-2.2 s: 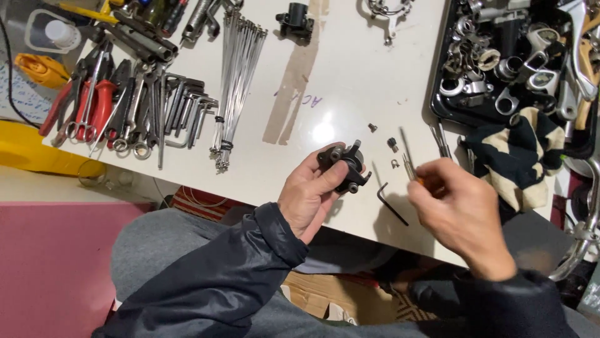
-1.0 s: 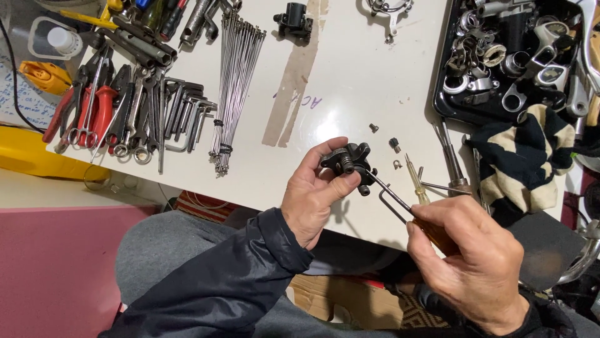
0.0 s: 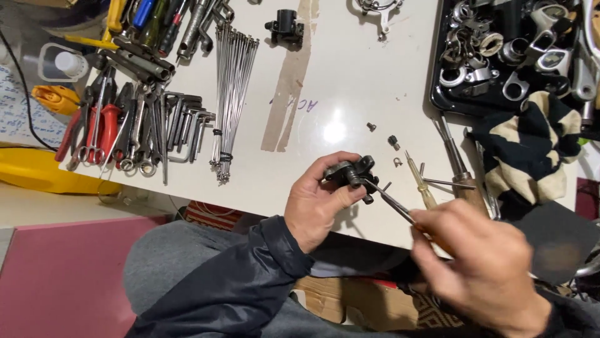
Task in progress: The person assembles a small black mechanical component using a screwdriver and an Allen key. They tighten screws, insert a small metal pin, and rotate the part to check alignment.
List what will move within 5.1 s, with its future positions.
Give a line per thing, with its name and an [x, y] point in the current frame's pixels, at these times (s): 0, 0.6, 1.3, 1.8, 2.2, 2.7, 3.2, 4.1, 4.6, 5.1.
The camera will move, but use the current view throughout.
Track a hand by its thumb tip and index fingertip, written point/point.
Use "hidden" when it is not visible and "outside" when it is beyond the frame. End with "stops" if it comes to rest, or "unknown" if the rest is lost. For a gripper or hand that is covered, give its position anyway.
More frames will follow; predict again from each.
orange-handled flat screwdriver: [412, 220] [425, 212] [415, 223] [458, 187] [430, 201] [433, 208] [399, 219] [407, 215] [430, 208] [447, 173]
left hand: [363, 191]/[356, 161] [352, 181]/[339, 158] [367, 203]/[357, 164] [350, 179]/[352, 151] [325, 161]/[359, 164] [329, 165]/[354, 154] [331, 162]/[343, 159] [366, 193]/[339, 162] [364, 191]/[340, 163] [352, 183]/[342, 151]
right hand: [416, 233]/[414, 220] [426, 221]/[428, 211] [419, 236]/[420, 229] [456, 201]/[456, 174] [432, 217]/[426, 197] [434, 223]/[430, 198] [402, 227]/[399, 211] [413, 232]/[407, 209] [434, 222]/[436, 202] [447, 182]/[450, 170]

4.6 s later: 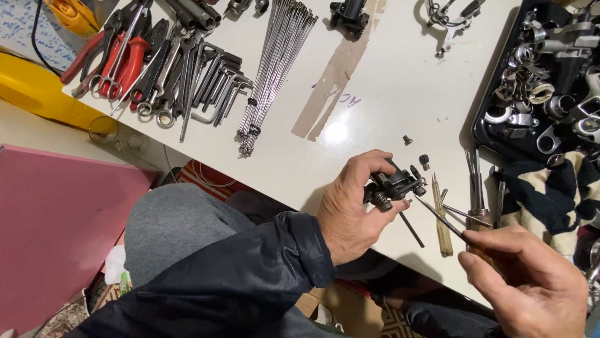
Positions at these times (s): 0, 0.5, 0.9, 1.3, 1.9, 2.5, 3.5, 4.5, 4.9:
black brake caliper: [394, 185] [392, 187] [397, 199] [397, 203] [396, 220] [397, 236] [394, 257] [395, 248] [394, 249]
orange-handled flat screwdriver: [465, 240] [478, 208] [472, 200] [466, 202] stops
left hand: [403, 206]/[388, 173] [404, 198]/[387, 160] [399, 190]/[414, 173] [390, 168]/[410, 176] [390, 179]/[396, 203] [405, 188]/[397, 222] [412, 206]/[405, 240] [412, 200]/[397, 225] [412, 204]/[388, 227]
right hand: [463, 255]/[470, 235] [476, 217]/[478, 206] [468, 209]/[482, 201] [444, 203]/[457, 186] [395, 253]/[416, 192] [406, 266]/[421, 208] [413, 269]/[421, 242] [400, 270]/[416, 225] [397, 274]/[412, 227]

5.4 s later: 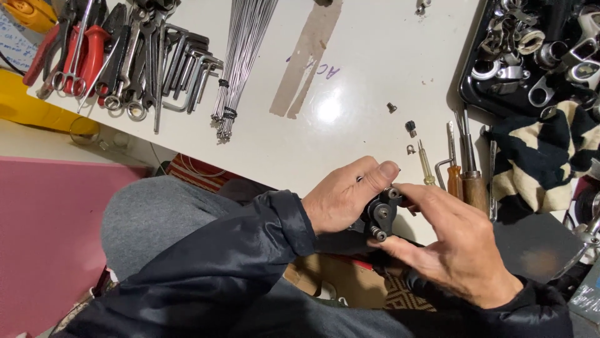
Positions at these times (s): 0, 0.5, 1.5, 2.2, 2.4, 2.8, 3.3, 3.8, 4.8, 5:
right hand: [378, 243]/[396, 186] [384, 245]/[401, 188] [386, 238]/[403, 189] [376, 240]/[399, 181] [381, 237]/[399, 184] [391, 230]/[402, 190] [387, 238]/[404, 191] [391, 234]/[402, 194] [385, 239]/[401, 185] [391, 232]/[402, 192]

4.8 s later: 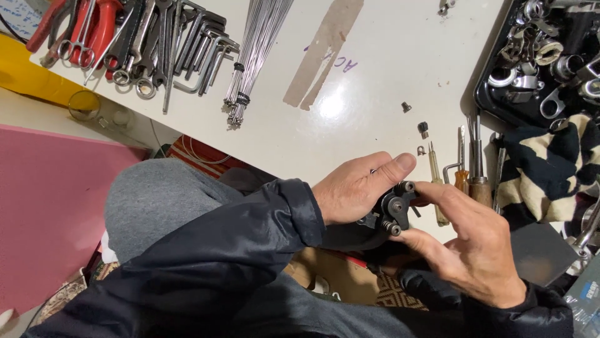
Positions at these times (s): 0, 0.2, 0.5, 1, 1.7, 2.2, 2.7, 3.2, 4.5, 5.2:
black brake caliper: [393, 208] [394, 210] [395, 204] [368, 165] [369, 173] [375, 182] [373, 186] [373, 195] stops
black Allen key: [416, 211] [416, 211] [416, 211] [401, 183] [418, 184] [403, 181] [388, 185] [389, 197] [384, 195] [384, 197]
left hand: [408, 158]/[389, 190] [411, 160]/[389, 194] [408, 153]/[407, 184] [371, 113]/[385, 150] [382, 119]/[399, 156] [395, 135]/[403, 171] [391, 139]/[399, 181] [398, 149]/[396, 194] [395, 150]/[395, 191] [384, 160]/[393, 179]
right hand: [397, 237]/[417, 185] [403, 231]/[417, 192] [391, 241]/[415, 182] [401, 196]/[414, 184] [424, 189]/[413, 163] [412, 193]/[400, 175] [405, 202]/[392, 185] [407, 202]/[392, 190] [408, 203]/[391, 193] [400, 202]/[388, 198]

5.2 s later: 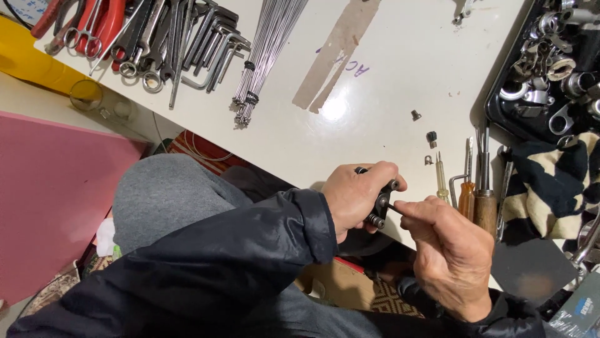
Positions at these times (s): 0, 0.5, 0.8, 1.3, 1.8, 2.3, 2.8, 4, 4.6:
black brake caliper: [380, 205] [378, 203] [377, 210] [383, 199] [384, 209] [385, 207] [363, 166] [367, 167] [375, 167]
black Allen key: [393, 208] [393, 209] [398, 220] [432, 210] [429, 219] [428, 223] [412, 195] [427, 206] [427, 206]
small black knurled adjuster screw: [432, 139] [432, 139] [432, 139] [432, 139] [432, 139] [432, 139] [432, 139] [434, 137] [424, 155]
left hand: [394, 170]/[402, 190] [392, 165]/[399, 188] [396, 169]/[393, 196] [389, 144]/[397, 174] [393, 152]/[397, 186] [395, 153]/[398, 190] [361, 125]/[370, 154] [378, 133]/[371, 152] [376, 129]/[383, 152]
right hand: [409, 213]/[397, 209] [403, 217]/[395, 206] [406, 222]/[394, 217] [374, 238]/[412, 174] [392, 231]/[409, 189] [380, 246]/[407, 190] [406, 196]/[406, 194] [429, 144]/[434, 136] [422, 165]/[418, 151]

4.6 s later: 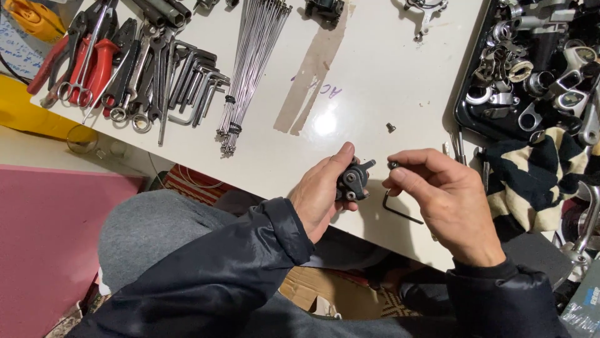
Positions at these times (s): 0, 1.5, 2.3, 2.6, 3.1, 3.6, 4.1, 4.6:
black brake caliper: [352, 180] [370, 185] [375, 190] [376, 191] [377, 190] [379, 194] stops
small black knurled adjuster screw: [393, 165] [398, 186] [400, 193] [401, 193] [405, 193] [412, 197] [408, 197] [406, 197]
left hand: [347, 145]/[359, 165] [380, 170]/[376, 163] [384, 174]/[380, 181] [385, 174]/[384, 189] [384, 174]/[383, 191] [385, 176]/[385, 194] [387, 176]/[390, 196] [388, 177]/[389, 197]
right hand: [393, 174]/[389, 161] [397, 195]/[394, 178] [400, 200]/[401, 187] [404, 201]/[400, 186] [405, 200]/[401, 186] [406, 203]/[411, 196] [409, 202]/[409, 198] [414, 196]/[408, 196]

